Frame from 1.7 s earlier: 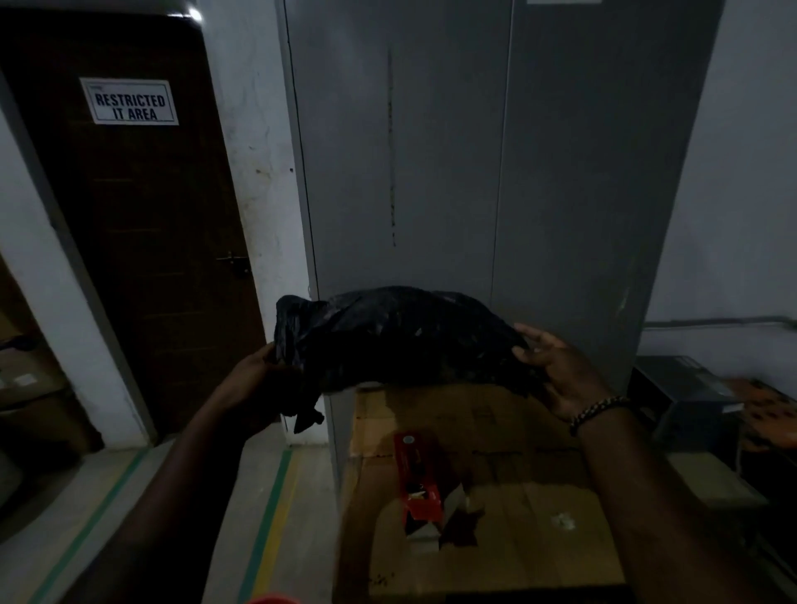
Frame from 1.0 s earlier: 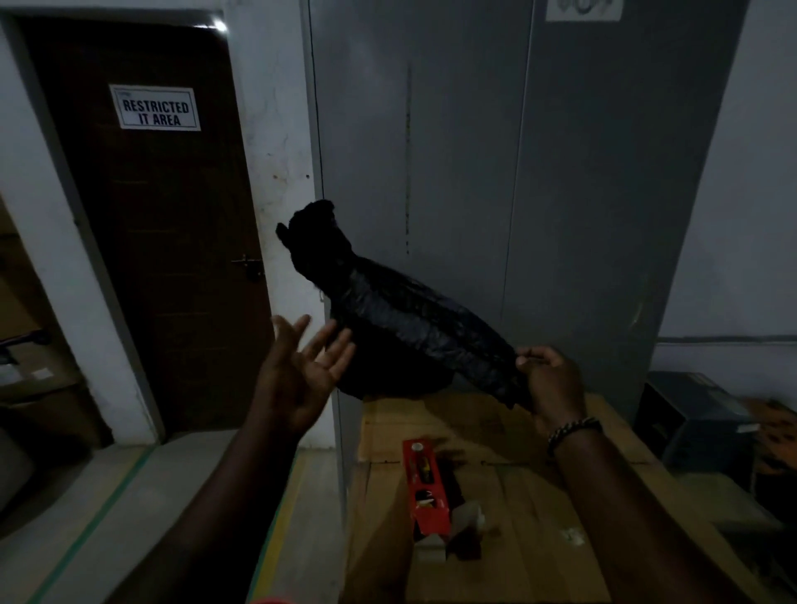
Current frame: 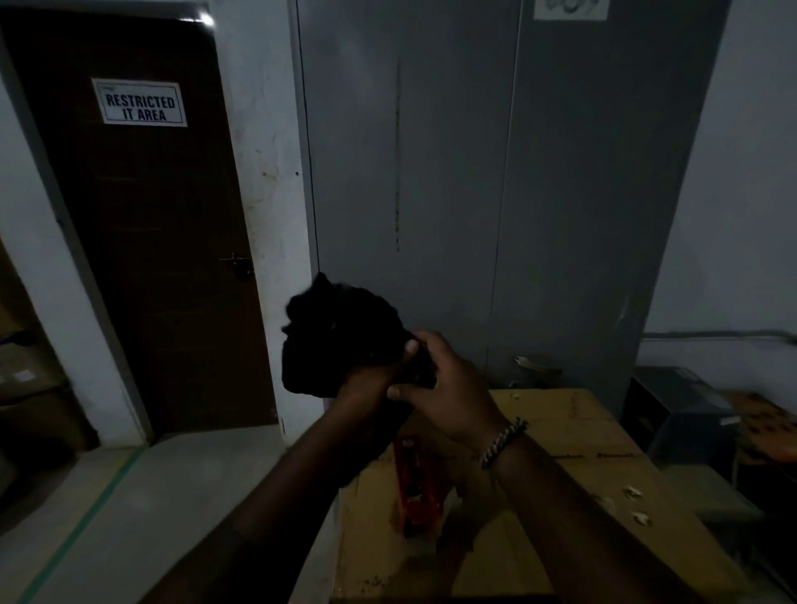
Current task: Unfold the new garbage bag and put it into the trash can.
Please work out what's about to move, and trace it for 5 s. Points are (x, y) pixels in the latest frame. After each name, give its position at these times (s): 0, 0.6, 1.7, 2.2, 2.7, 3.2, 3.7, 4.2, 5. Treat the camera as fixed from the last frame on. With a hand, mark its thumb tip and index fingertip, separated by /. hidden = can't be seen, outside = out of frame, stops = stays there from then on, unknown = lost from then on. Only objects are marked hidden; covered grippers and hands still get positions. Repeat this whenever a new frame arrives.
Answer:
black garbage bag: (345, 339) (387, 347) (342, 326) (292, 357) (309, 407) (350, 377) (318, 408) (227, 452) (149, 564)
left hand: (412, 348)/(410, 350) (293, 289)/(310, 288) (402, 406)/(438, 322) (439, 402)/(453, 306) (329, 341)/(318, 265) (252, 355)/(243, 305) (186, 394)/(186, 391) (44, 432)/(56, 453) outside
right hand: (396, 383)/(401, 346) (512, 395)/(497, 400) unknown

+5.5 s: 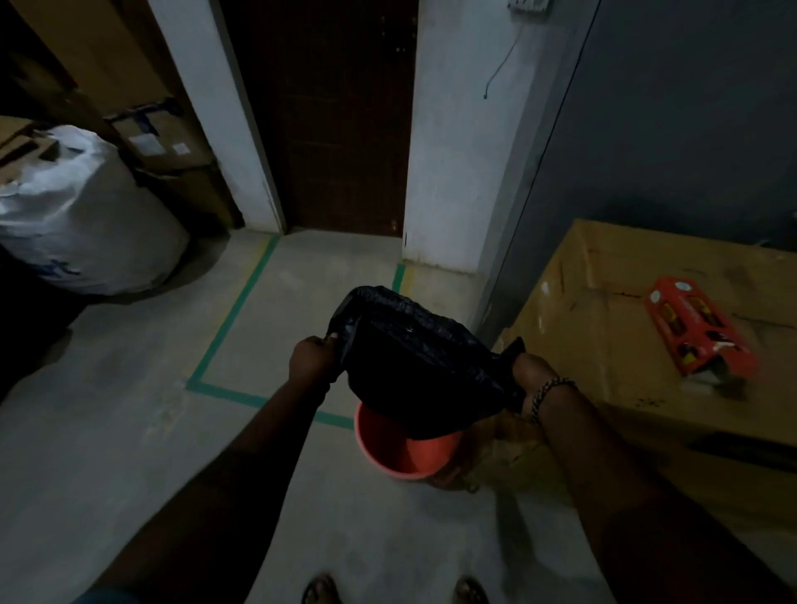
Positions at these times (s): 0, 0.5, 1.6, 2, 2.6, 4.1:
black garbage bag: (421, 366) (399, 393) (407, 431) (411, 429) (409, 430) (401, 395)
red plastic bucket (trash can): (407, 448) (407, 448) (407, 448) (407, 448) (407, 448) (386, 436)
left hand: (333, 333)/(329, 360) (342, 364)/(334, 382) (383, 429)/(382, 419) (370, 417)/(361, 420) (362, 415)/(356, 430) (359, 399)/(359, 410)
right hand: (518, 362)/(509, 366) (484, 385)/(480, 392) (445, 422)/(445, 421) (454, 427)/(460, 428) (455, 427)/(460, 427) (396, 418)/(393, 407)

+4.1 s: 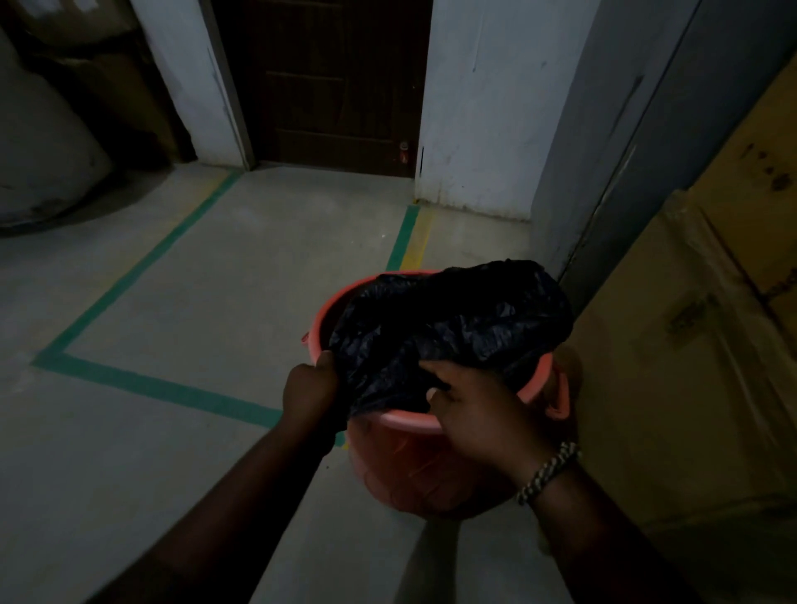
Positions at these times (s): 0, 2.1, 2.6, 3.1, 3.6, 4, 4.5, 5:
black garbage bag: (438, 334) (449, 341) (449, 341) (448, 332) (443, 321) (471, 329) (473, 323) (494, 341)
red plastic bucket (trash can): (430, 396) (488, 453) (489, 457) (481, 444) (466, 433) (489, 437) (498, 435) (495, 421)
left hand: (332, 345)/(333, 379) (324, 345)/(343, 361) (365, 366)/(376, 380) (396, 369)/(400, 361) (409, 373)/(416, 359) (409, 378)/(423, 367) (404, 358)/(412, 356) (434, 386)/(437, 368)
right hand: (429, 388)/(419, 363) (526, 387)/(534, 369) (528, 383)/(541, 368) (527, 377)/(531, 361) (516, 380)/(491, 382) (500, 394)/(496, 378) (517, 381)/(510, 376) (501, 394)/(498, 386)

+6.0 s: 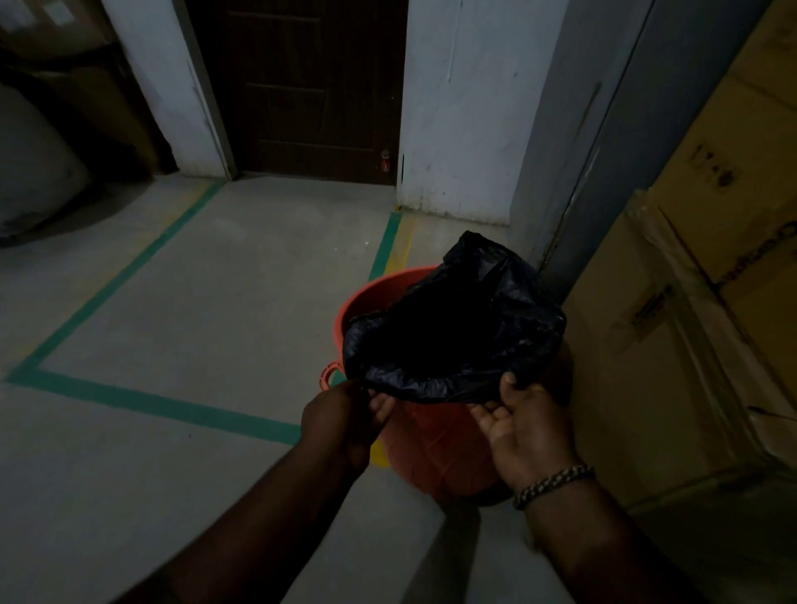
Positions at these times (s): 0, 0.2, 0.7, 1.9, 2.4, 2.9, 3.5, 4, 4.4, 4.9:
black garbage bag: (458, 330) (463, 326) (470, 329) (445, 330) (453, 332) (426, 333) (427, 341) (426, 320) (449, 325) (484, 337)
red plastic bucket (trash can): (443, 406) (445, 404) (445, 394) (431, 401) (427, 403) (425, 406) (429, 416) (432, 399) (437, 399) (454, 401)
left hand: (368, 385)/(373, 374) (380, 370)/(384, 363) (410, 387)/(412, 372) (365, 376)/(383, 380) (384, 370)/(376, 371) (331, 360)/(339, 373) (325, 374)/(337, 375) (359, 378)/(367, 363) (394, 388)/(407, 373) (421, 391)/(439, 381)
right hand: (500, 374)/(499, 362) (504, 370)/(498, 365) (476, 386)/(472, 379) (507, 363)/(499, 359) (507, 361)/(500, 358) (507, 362)/(501, 358) (523, 366)/(517, 357) (532, 362)/(525, 363) (488, 375)/(474, 378) (469, 389)/(463, 382)

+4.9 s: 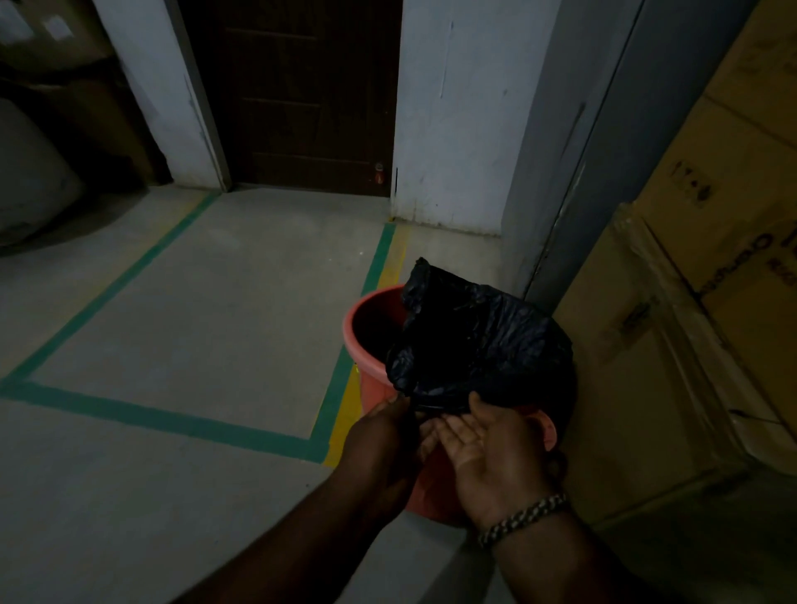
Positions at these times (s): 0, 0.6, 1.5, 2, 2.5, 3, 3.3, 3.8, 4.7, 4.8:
black garbage bag: (477, 345) (454, 341) (452, 340) (454, 339) (457, 341) (465, 343) (465, 344) (462, 345) (440, 350) (431, 349)
red plastic bucket (trash can): (448, 408) (444, 414) (449, 414) (451, 413) (456, 415) (458, 419) (460, 421) (456, 418) (438, 424) (429, 424)
left hand: (416, 399)/(434, 389) (404, 411)/(412, 402) (384, 399)/(395, 406) (392, 402)/(405, 391) (408, 414)/(419, 396) (407, 383)/(386, 399) (361, 394)/(363, 400) (369, 406)/(371, 403) (371, 380)/(373, 379) (360, 373)/(365, 377)
right hand: (463, 397)/(457, 390) (473, 419)/(490, 398) (496, 409)/(513, 384) (509, 397)/(514, 390) (506, 383)/(499, 371) (493, 385)/(501, 371) (504, 383)/(511, 375) (500, 378)/(507, 369) (504, 384)/(520, 352) (501, 385)/(510, 359)

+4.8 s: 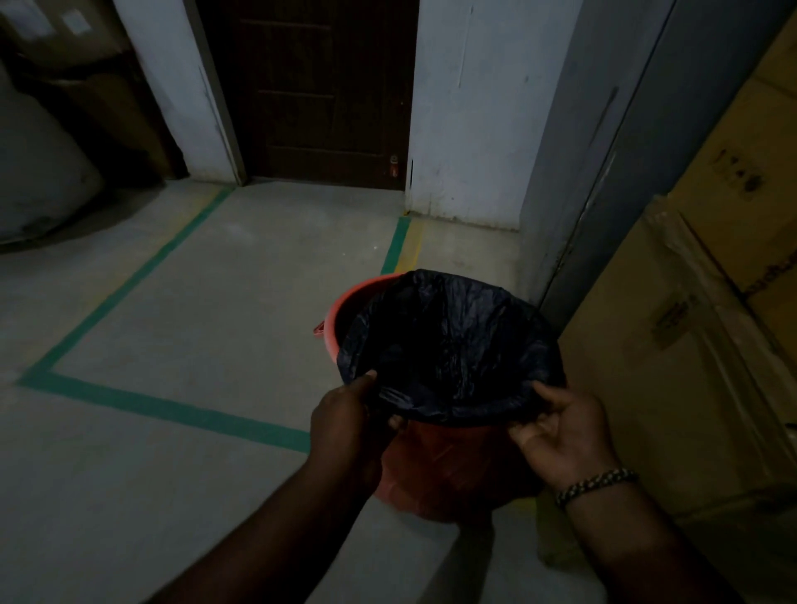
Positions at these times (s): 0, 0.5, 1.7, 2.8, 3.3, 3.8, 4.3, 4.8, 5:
black garbage bag: (451, 349) (452, 345) (459, 359) (462, 359) (468, 363) (455, 351) (467, 355) (461, 350) (460, 355)
red plastic bucket (trash can): (448, 426) (448, 421) (455, 439) (460, 443) (463, 450) (453, 436) (465, 435) (459, 430) (459, 437)
left hand: (377, 373)/(382, 376) (374, 391)/(395, 379) (375, 392)/(358, 400) (363, 404)/(364, 393) (374, 388)/(377, 387) (405, 416)/(395, 392) (408, 404)/(406, 412) (386, 417)/(389, 428) (365, 395)/(364, 405)
right hand: (524, 387)/(533, 360) (513, 389)/(493, 397) (530, 393)/(524, 383) (545, 393)/(538, 384) (552, 395)/(537, 385) (519, 398)/(505, 400) (518, 395)/(514, 384) (532, 384)/(530, 374) (535, 386)/(528, 377)

